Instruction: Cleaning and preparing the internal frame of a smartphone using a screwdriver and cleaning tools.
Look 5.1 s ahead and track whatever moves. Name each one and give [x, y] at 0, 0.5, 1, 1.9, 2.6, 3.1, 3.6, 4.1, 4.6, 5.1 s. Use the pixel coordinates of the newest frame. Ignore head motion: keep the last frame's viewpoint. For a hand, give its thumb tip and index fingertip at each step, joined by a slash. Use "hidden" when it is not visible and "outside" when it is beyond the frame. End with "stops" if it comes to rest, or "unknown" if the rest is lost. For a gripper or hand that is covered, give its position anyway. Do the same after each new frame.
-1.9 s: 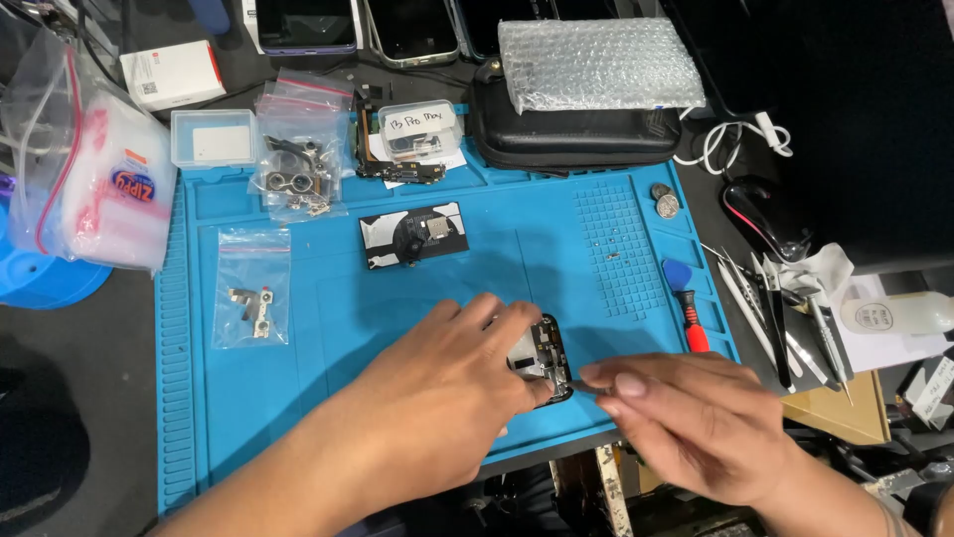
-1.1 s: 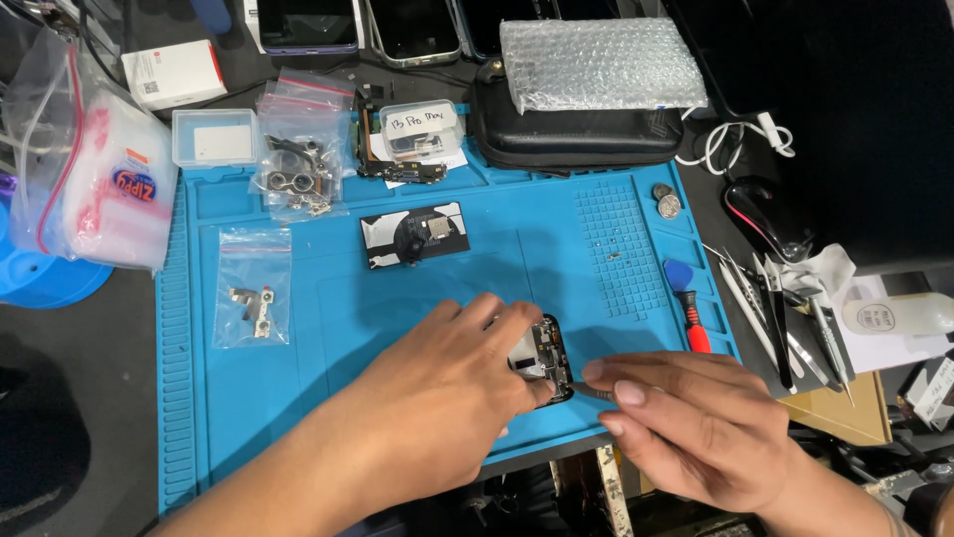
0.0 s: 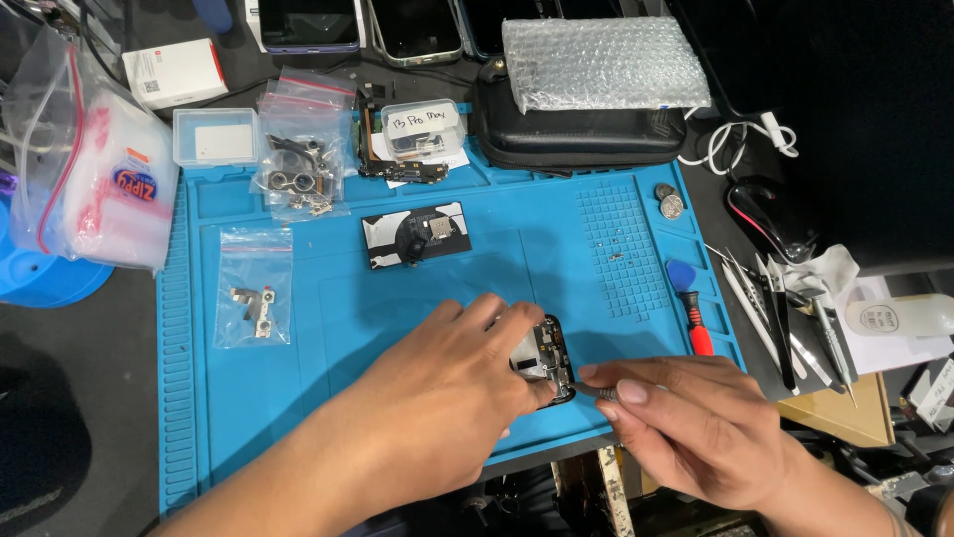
opened smartphone frame: [532, 358] [532, 359] [531, 358] [533, 359] [533, 359] [533, 359] [522, 358] [480, 383] stops
silver precision screwdriver: [607, 394] [618, 382] [612, 392] [605, 403] [616, 397] [724, 283] [679, 306] [652, 313] [687, 323] [748, 355]
left hand: [493, 418]/[543, 395] [491, 410]/[544, 397] [493, 418]/[540, 398] [494, 414]/[546, 396] [494, 412]/[538, 399] [489, 409]/[538, 401] [514, 448]/[541, 390] [461, 355]/[470, 302] [451, 357]/[459, 300] [440, 354]/[437, 303]
right hand: [613, 413]/[624, 383] [608, 405]/[654, 350] [605, 410]/[635, 380] [621, 424]/[626, 407] [619, 411]/[639, 388] [708, 297]/[769, 279] [684, 328]/[691, 298] [662, 344]/[608, 273] [709, 374]/[666, 262] [753, 373]/[756, 343]

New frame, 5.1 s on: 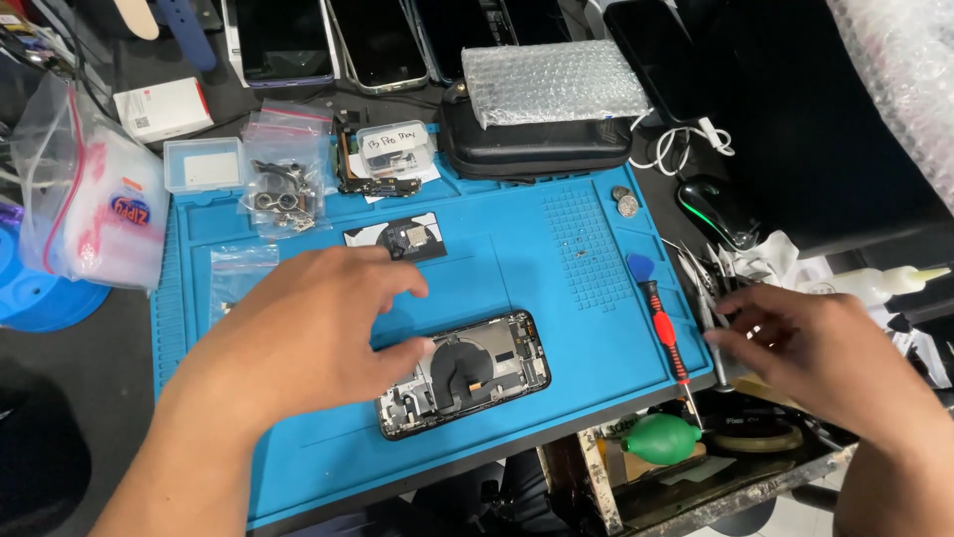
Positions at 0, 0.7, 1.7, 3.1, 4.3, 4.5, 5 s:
opened smartphone frame: [462, 374] [462, 374] [462, 374] [532, 360] [516, 364] [513, 344] [495, 358]
silver precision screwdriver: [711, 337] [691, 312] stops
white plastic spudger: [696, 290] [696, 290] [696, 290] [711, 318] [586, 348] [609, 341] [561, 392]
left hand: [423, 348]/[418, 303] [429, 355]/[415, 316] [419, 342]/[398, 328] [526, 410]/[497, 393] [485, 409]/[518, 335] [508, 382]/[505, 294] [505, 415]/[512, 291]
right hand: [713, 350]/[714, 323] [806, 307]/[811, 295] [721, 317]/[724, 315] [738, 344]/[711, 330] [628, 390]/[586, 346] [647, 396]/[615, 398] [578, 418]/[545, 385]

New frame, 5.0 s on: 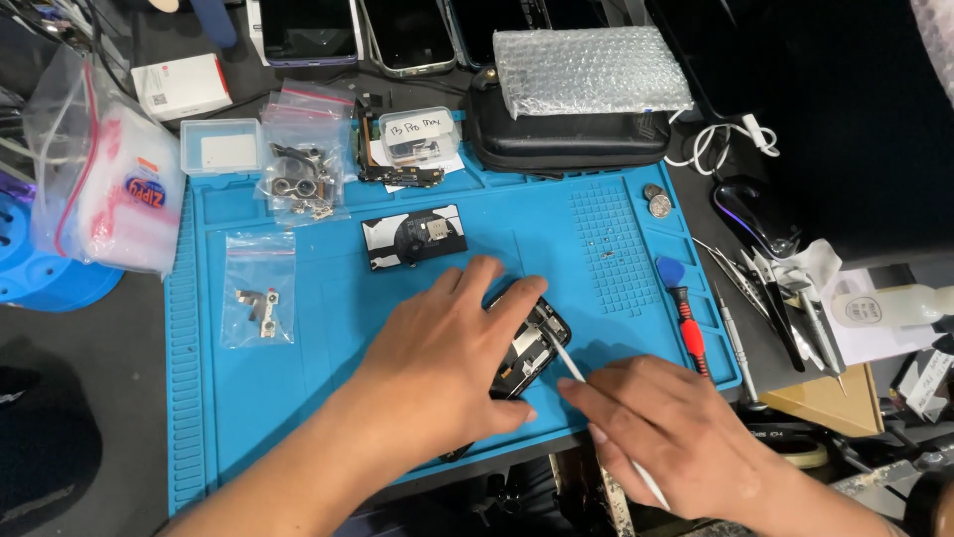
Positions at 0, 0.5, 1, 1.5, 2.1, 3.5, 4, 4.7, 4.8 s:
opened smartphone frame: [516, 358] [514, 364] [516, 373] [516, 376] [517, 376] [464, 445] [524, 345] [518, 360] [517, 361]
white plastic spudger: [596, 410] [589, 437] [591, 445] [577, 444] [581, 444] [658, 429] [675, 342] [817, 284] [842, 280]
small dark metal phone component: hidden hidden hidden hidden hidden [599, 355] [640, 288] stops
left hand: [521, 416]/[535, 289] [515, 435]/[539, 291] [509, 437]/[531, 368] [506, 432]/[527, 371] [506, 434]/[525, 367] [580, 363]/[594, 347] [522, 414]/[520, 271] [498, 419]/[541, 304] [499, 421]/[539, 305]
right hand: [600, 428]/[567, 390] [565, 450]/[554, 401] [562, 450]/[557, 401] [548, 454]/[551, 412] [550, 452]/[558, 417] [619, 373]/[614, 357] [665, 324]/[665, 302] [831, 295]/[813, 284] [855, 295]/[834, 276]

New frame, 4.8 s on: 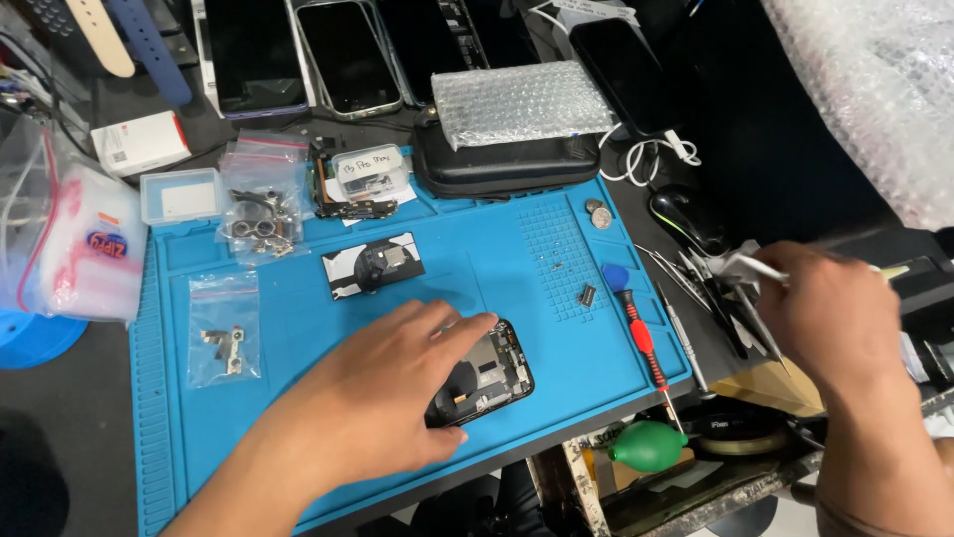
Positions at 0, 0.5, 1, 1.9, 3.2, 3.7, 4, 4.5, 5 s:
white plastic spudger: [766, 270] [604, 432] [534, 460] [562, 453] [527, 386] [752, 326] [806, 295] [705, 319] [681, 308]
crumpled white cleaning wipe: [736, 265] [518, 421] [490, 401] [508, 407] [495, 368] [649, 319] [755, 334] hidden hidden
left hand: [457, 437]/[488, 322] [450, 440]/[470, 327] [448, 435]/[467, 329] [450, 437]/[470, 325] [447, 438]/[469, 336] [447, 438]/[475, 323] [448, 437]/[472, 315] [443, 436]/[470, 321] [443, 446]/[458, 333]
right hand: [779, 283]/[761, 267] [546, 404]/[536, 399] [512, 451]/[505, 364] [576, 421]/[528, 385] [503, 371]/[505, 362] [695, 320]/[682, 297] [744, 311]/[781, 264] [718, 337]/[687, 293] [680, 324]/[683, 291]

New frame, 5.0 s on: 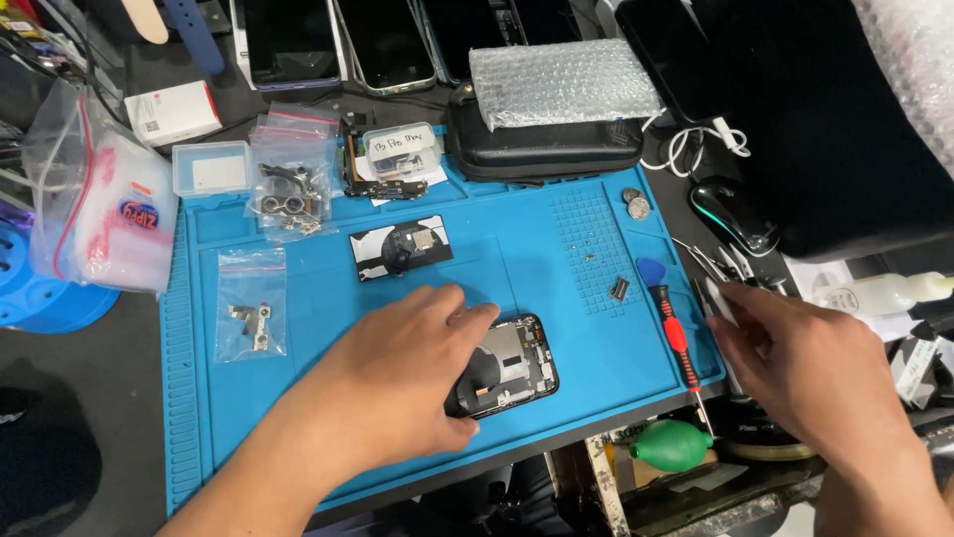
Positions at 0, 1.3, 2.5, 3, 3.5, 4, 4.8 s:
white plastic spudger: [723, 309] [692, 292] stops
red and black screwdriver: [674, 336] [577, 331] [571, 343] stops
left hand: [468, 434]/[487, 321] [457, 433]/[499, 358] [456, 428]/[487, 378] stops
right hand: [719, 325]/[725, 291] [570, 358]/[613, 306] [568, 364]/[590, 328] [590, 352]/[593, 327] [598, 348]/[598, 311] [606, 353]/[595, 330] [602, 358]/[605, 326]

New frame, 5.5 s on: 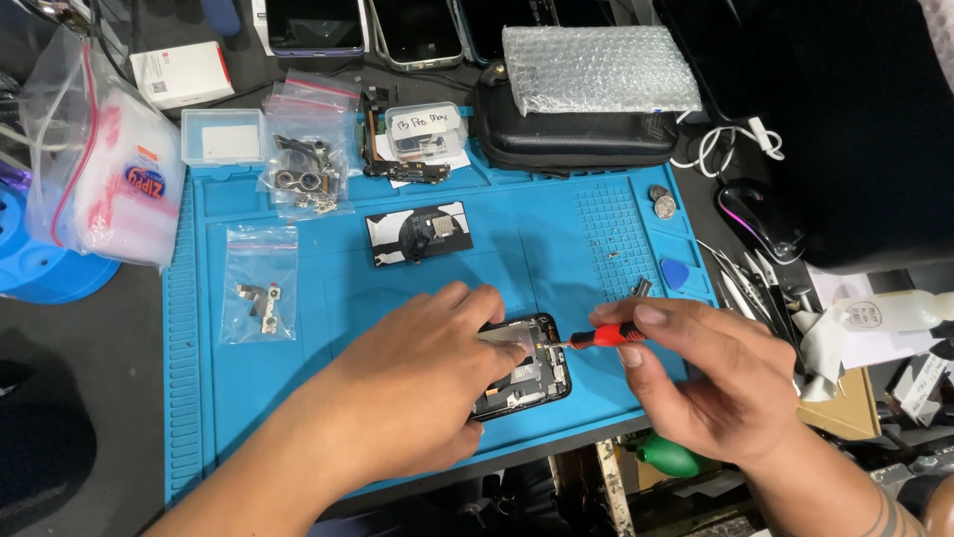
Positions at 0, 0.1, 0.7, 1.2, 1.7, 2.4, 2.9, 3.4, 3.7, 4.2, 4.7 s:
opened smartphone frame: [507, 376] [507, 376] [509, 379] [508, 379] [508, 379] [507, 379] [529, 385] [529, 385] [529, 385] [529, 385] [515, 377]
red and black screwdriver: [610, 336] [609, 338] [612, 346] [608, 350] [603, 352] [625, 349] [695, 313] [677, 327] [798, 361] [745, 365] [752, 373]
left hand: [465, 418]/[493, 379] [466, 419]/[494, 377] [466, 425]/[501, 375] [466, 422]/[504, 375] [468, 423]/[508, 368] [463, 421]/[505, 371] [527, 376]/[530, 293] [551, 273]/[592, 254] [548, 274]/[598, 251] [503, 311]/[507, 280] [485, 390]/[486, 319]
right hand: [631, 351]/[642, 322] [613, 357]/[632, 324] [617, 365]/[642, 335] [617, 369]/[644, 346] [611, 376]/[628, 346] [638, 367]/[663, 344] [697, 332]/[741, 338] [688, 354]/[714, 370] [789, 373]/[834, 405] [733, 381]/[747, 381] [755, 340]/[754, 328]

